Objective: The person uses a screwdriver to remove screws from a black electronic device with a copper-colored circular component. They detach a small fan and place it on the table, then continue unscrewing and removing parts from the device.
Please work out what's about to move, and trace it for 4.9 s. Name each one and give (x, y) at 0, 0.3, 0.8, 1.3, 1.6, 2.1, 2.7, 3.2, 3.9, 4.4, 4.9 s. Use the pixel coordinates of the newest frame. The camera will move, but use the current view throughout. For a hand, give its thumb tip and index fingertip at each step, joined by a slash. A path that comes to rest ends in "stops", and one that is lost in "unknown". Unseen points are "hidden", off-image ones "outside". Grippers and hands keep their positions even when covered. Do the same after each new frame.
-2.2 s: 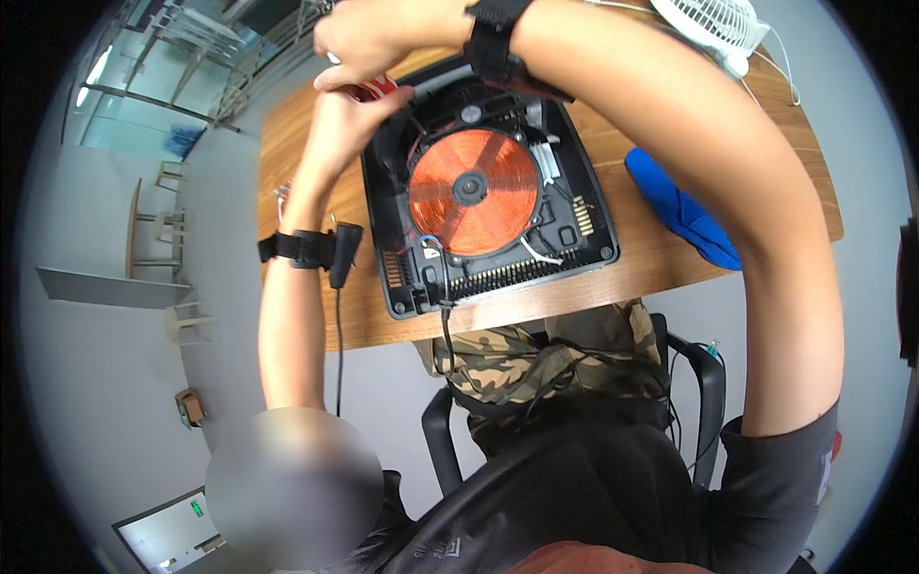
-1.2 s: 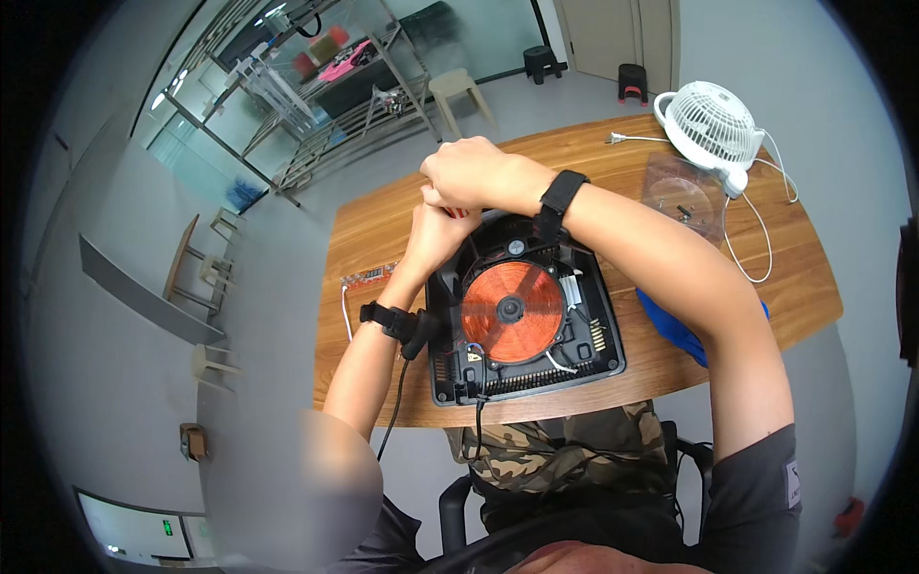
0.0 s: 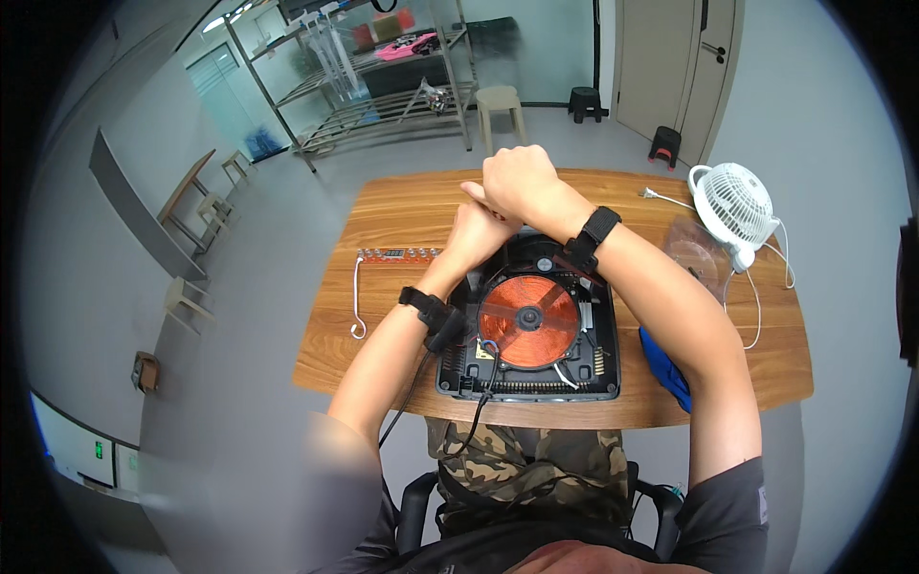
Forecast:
left hand: (518, 217)/(506, 212) (519, 228)/(508, 221) (519, 220)/(509, 215) (525, 233)/(510, 223) (528, 231)/(513, 219) (527, 235)/(510, 226) (524, 231)/(515, 219) (522, 232)/(505, 222) (520, 230)/(502, 223) (521, 239)/(502, 229) (499, 256)/(503, 250)
right hand: (473, 190)/(501, 187) (489, 202)/(493, 196) (481, 192)/(510, 180) (489, 195)/(505, 180) (493, 199)/(504, 181) (494, 205)/(514, 189) (490, 204)/(498, 178) (483, 194)/(496, 173) (476, 193)/(508, 171) (490, 204)/(514, 176) (501, 191)/(524, 177)

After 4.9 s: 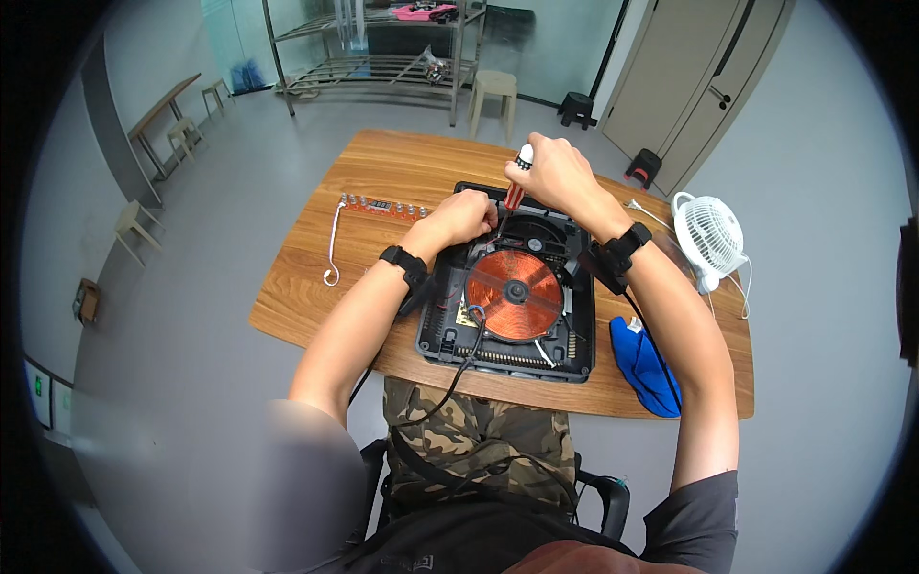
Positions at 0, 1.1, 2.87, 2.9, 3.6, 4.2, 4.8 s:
red and white screwdriver: (515, 189) (520, 181) (655, 260) (654, 260) (624, 283) (632, 291) (632, 291)
left hand: (485, 229)/(490, 223) (378, 234)/(376, 230) (431, 216)/(419, 208) (437, 215)/(425, 208) (490, 238)/(493, 228) stops
right hand: (513, 164)/(535, 157) (520, 147)/(544, 146) (628, 247)/(645, 248) (628, 250)/(645, 251) (596, 299)/(615, 299) (561, 256)/(563, 240) (555, 255)/(557, 237)

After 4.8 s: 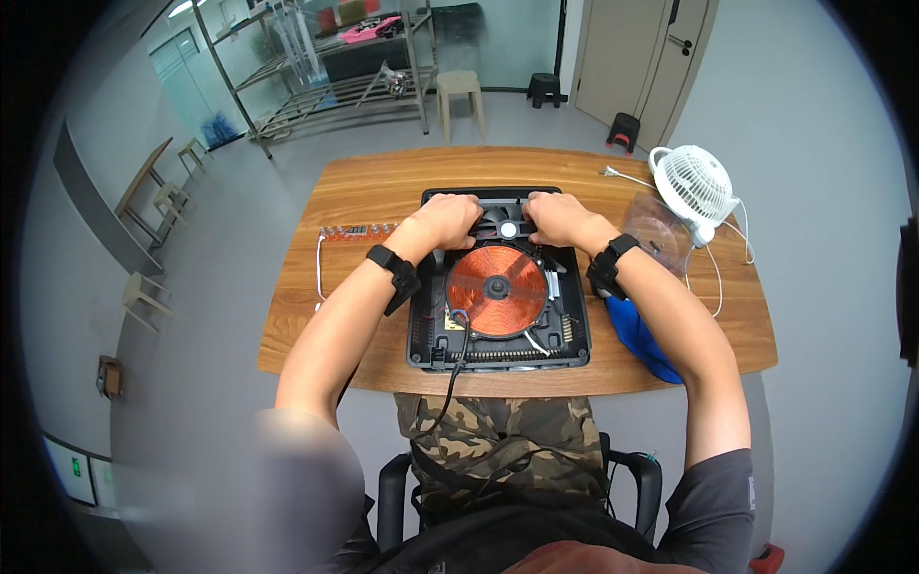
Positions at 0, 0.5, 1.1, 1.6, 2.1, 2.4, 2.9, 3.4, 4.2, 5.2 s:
small black cooling fan: (505, 228) (497, 204) (469, 247) (460, 259) (461, 260) (461, 259) (443, 246) (364, 251) (371, 207) (376, 201)
left hand: (468, 240)/(468, 223) (458, 216)/(456, 199) (430, 300)/(428, 286) (444, 308)/(438, 306) (441, 304)/(439, 303) (437, 290)/(435, 293) (397, 267)/(392, 263) (308, 263)/(304, 259) (332, 251)/(330, 249) (343, 235)/(341, 233)
right hand: (535, 240)/(535, 222) (528, 214)/(528, 192) (497, 259)/(505, 245) (484, 273)/(495, 258) (484, 277)/(488, 255) (485, 278)/(488, 257) (472, 259)/(480, 240) (397, 249)/(392, 242) (402, 209)/(400, 206) (399, 209)/(400, 200)

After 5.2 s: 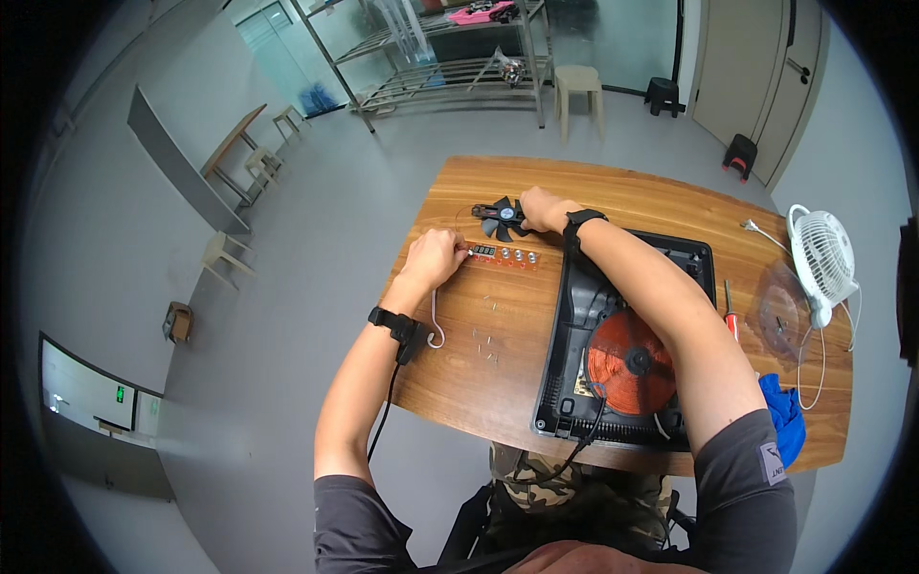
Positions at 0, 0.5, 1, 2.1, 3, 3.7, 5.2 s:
red and white screwdriver: (731, 321) (733, 335) (734, 349) (765, 296) (746, 313) (745, 320) (719, 309)
left hand: (463, 251)/(461, 248) (467, 240)/(464, 236) (619, 286)/(612, 279) (656, 321)/(661, 304) (719, 316)/(715, 306) (720, 314)/(713, 307) (690, 300)/(685, 290)
right hand: (527, 228)/(528, 216) (560, 220)/(565, 206) (721, 299)/(728, 292) (758, 292)/(767, 272) (725, 306)/(739, 285) (727, 301)/(743, 282) (699, 287)/(710, 266)

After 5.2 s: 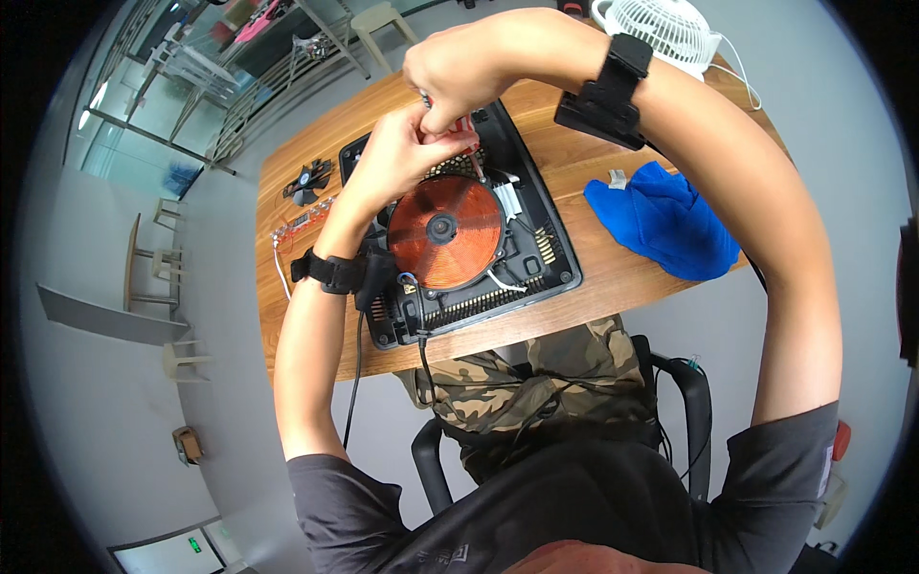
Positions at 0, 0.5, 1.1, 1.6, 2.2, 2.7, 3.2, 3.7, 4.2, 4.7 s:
red and white screwdriver: (457, 129) (425, 141) (443, 135) (456, 141) (455, 150) (456, 144) (443, 145) (418, 134) (393, 124) (414, 142)
left hand: (461, 142)/(455, 137) (462, 135)/(448, 131) (458, 146)/(454, 137) (453, 135)/(449, 120) (455, 138)/(449, 117) (457, 136)/(452, 128) (455, 136)/(454, 128) (453, 141)/(452, 133) (432, 146)/(429, 144) (446, 141)/(431, 135)
right hand: (437, 125)/(451, 98) (421, 116)/(408, 95) (412, 126)/(409, 102) (422, 114)/(427, 103) (403, 111)/(404, 97) (415, 112)/(430, 97) (407, 114)/(420, 92) (398, 117)/(416, 99) (400, 134)/(423, 110) (401, 110)/(410, 85)

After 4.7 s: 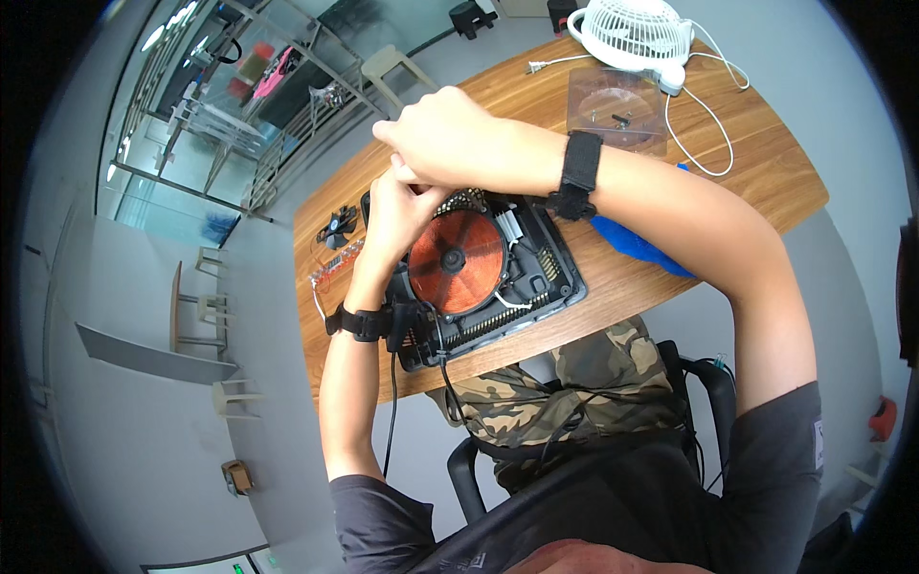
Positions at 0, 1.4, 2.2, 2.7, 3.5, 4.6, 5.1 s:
red and white screwdriver: (418, 185) (423, 182) (420, 182) (418, 176) (424, 169) (431, 154) (414, 181)
left hand: (447, 180)/(434, 176) (458, 178)/(442, 168) (456, 179)/(447, 169) (459, 180)/(444, 172) (467, 182)/(453, 176) (394, 213)/(394, 210) (355, 281)/(353, 279)
right hand: (400, 160)/(405, 137) (414, 152)/(424, 136) (400, 160)/(409, 139) (403, 163)/(411, 138) (412, 164)/(423, 132) (398, 144)/(422, 114) (380, 175)/(409, 144)

